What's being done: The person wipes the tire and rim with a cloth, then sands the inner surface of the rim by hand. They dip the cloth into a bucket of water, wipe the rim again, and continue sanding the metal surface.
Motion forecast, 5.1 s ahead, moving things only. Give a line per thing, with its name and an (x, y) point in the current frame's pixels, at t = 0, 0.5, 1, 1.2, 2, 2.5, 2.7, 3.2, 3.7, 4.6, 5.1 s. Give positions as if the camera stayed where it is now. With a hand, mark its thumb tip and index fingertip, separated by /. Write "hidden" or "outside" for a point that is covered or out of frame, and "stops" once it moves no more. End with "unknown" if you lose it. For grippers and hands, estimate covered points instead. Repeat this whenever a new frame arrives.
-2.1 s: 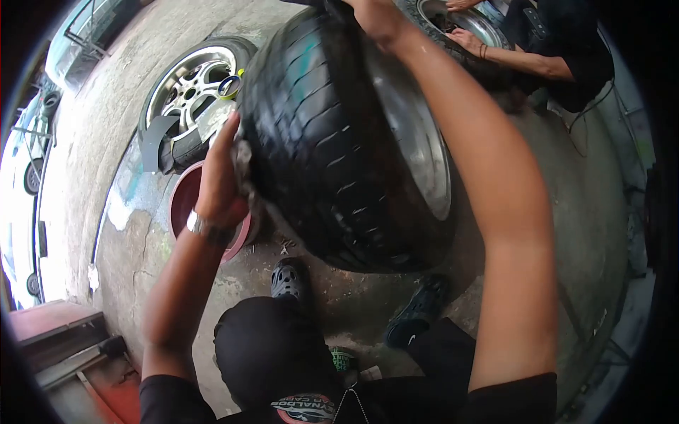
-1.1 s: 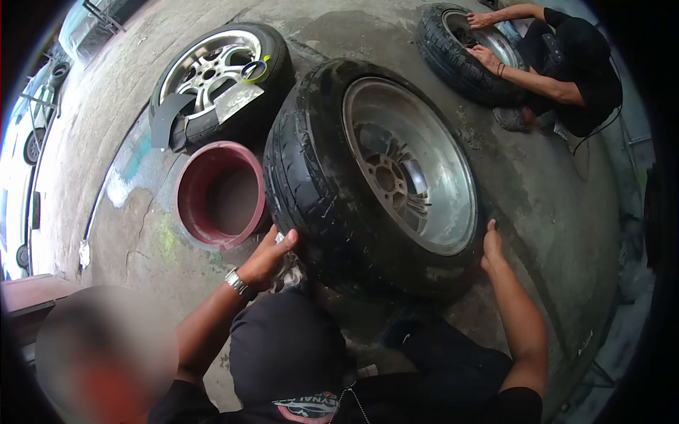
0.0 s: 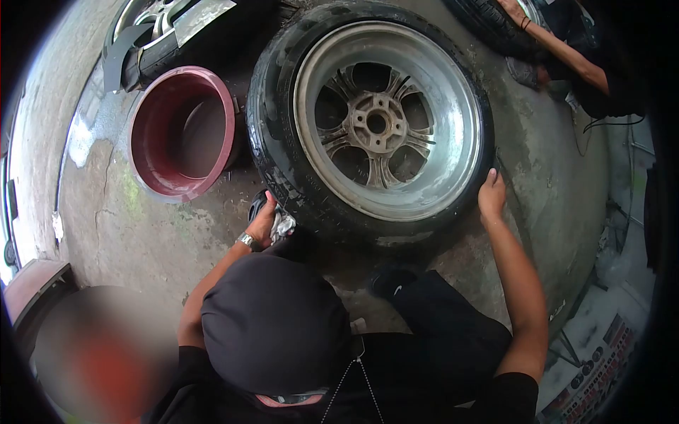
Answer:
crumpled white cloth: (282, 225) (259, 221) (181, 145) (196, 147) (454, 197) (344, 160) hidden hidden hidden hidden hidden
small dark piece of sandpaper: hidden (492, 144) (480, 140) (481, 140) (392, 202) (426, 186) (386, 198) (412, 190) stops
left hand: (266, 190)/(290, 204) (262, 191)/(273, 199) (181, 156)/(183, 132) (196, 148)/(194, 140) (432, 204)/(442, 190) (342, 171)/(351, 151) (337, 168)/(342, 144) (338, 164)/(341, 142) (337, 160)/(343, 136) (270, 220)/(266, 219) (288, 218)/(284, 217)
right hand: (493, 169)/(492, 169) (483, 159)/(492, 152) (472, 157)/(485, 147) (472, 156)/(486, 146) (412, 226)/(401, 209) (431, 215)/(418, 198) (413, 221)/(399, 202) (418, 211)/(415, 196) (407, 206)/(410, 195) stops

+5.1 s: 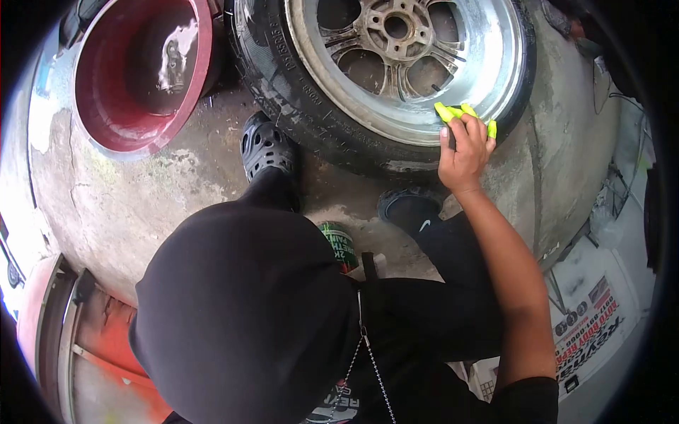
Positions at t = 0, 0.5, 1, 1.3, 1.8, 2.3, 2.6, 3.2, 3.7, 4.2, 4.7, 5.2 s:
crumpled white cloth: hidden hidden (193, 414) hidden hidden hidden hidden (174, 312) (387, 80) (380, 83) stops
small dark piece of sandpaper: (448, 117) (447, 118) (447, 119) (506, 150) (424, 332) (382, 331) (427, 311) (547, 230) (427, 121) (440, 102) (434, 124) (482, 103)
left hand: (290, 144)/(284, 144) (285, 205)/(280, 203) (283, 325)/(281, 322) (247, 364)/(245, 361) (179, 358)/(174, 354) (202, 356)/(195, 349) (216, 359)/(211, 353) (202, 295)/(200, 278) (377, 94)/(400, 59) (370, 91)/(390, 64) (369, 87)/(385, 61) (367, 88)/(381, 61)
right hand: (443, 133)/(448, 120) (443, 132)/(448, 120) (443, 130)/(447, 117) (541, 154)/(535, 130) (419, 330)/(421, 318) (378, 328)/(382, 318) (421, 300)/(422, 297) (558, 231)/(555, 220) (456, 142)/(447, 132) (435, 111)/(435, 115) (443, 144)/(446, 135) (481, 121)/(482, 112)

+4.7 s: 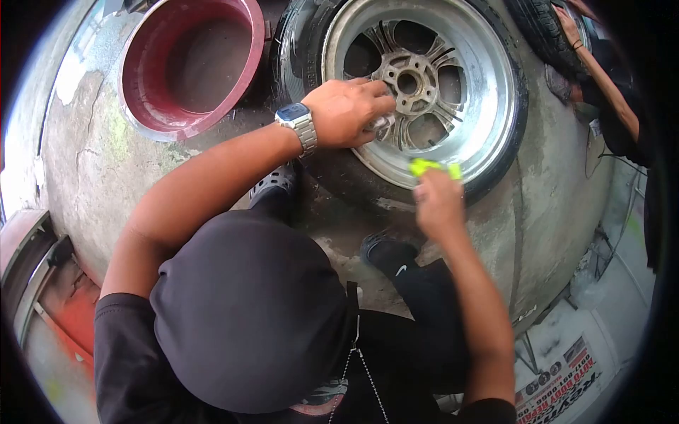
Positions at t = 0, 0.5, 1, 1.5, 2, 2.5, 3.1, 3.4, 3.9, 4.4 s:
crumpled white cloth: (382, 123) (381, 122) (377, 152) (391, 161) (358, 128) (306, 83) (398, 116) (427, 131) (187, 36) (206, 59)
small dark piece of sandpaper: (420, 167) (465, 154) (468, 142) stops
left hand: (370, 128)/(386, 108) (369, 128)/(384, 108) (408, 179)/(408, 152) (417, 193)/(428, 157) (378, 170)/(382, 152) (352, 148)/(351, 127) (466, 127)/(487, 88) (440, 129)/(475, 121) (211, 43)/(195, 16) (223, 52)/(216, 46)
right hand: (426, 186)/(429, 178) (462, 170)/(465, 162) (467, 157)/(469, 148) (468, 158)/(471, 151) (467, 159)/(471, 151) stops

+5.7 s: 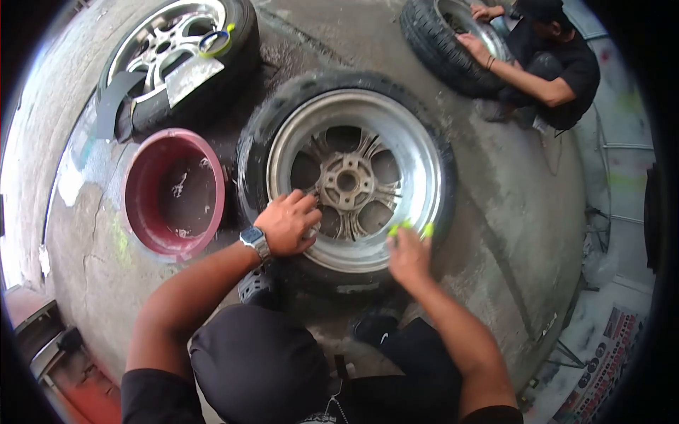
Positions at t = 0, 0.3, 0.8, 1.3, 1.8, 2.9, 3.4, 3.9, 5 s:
small dark piece of sandpaper: (397, 230) (312, 246) (355, 251) (382, 249) (321, 245) (362, 251) (367, 251) (389, 241) (379, 248)
left hand: (313, 235)/(313, 219) (308, 233)/(311, 217) (313, 226)/(313, 215) (309, 229)/(312, 213) (308, 227)/(313, 212) stops
right hand: (388, 242)/(393, 236) (321, 261)/(321, 256) (352, 264)/(354, 261) (380, 263)/(377, 258) (337, 264)/(337, 259) (380, 268)/(374, 261) (383, 259)/(378, 252) (390, 261)/(384, 253) (377, 264)/(372, 257)

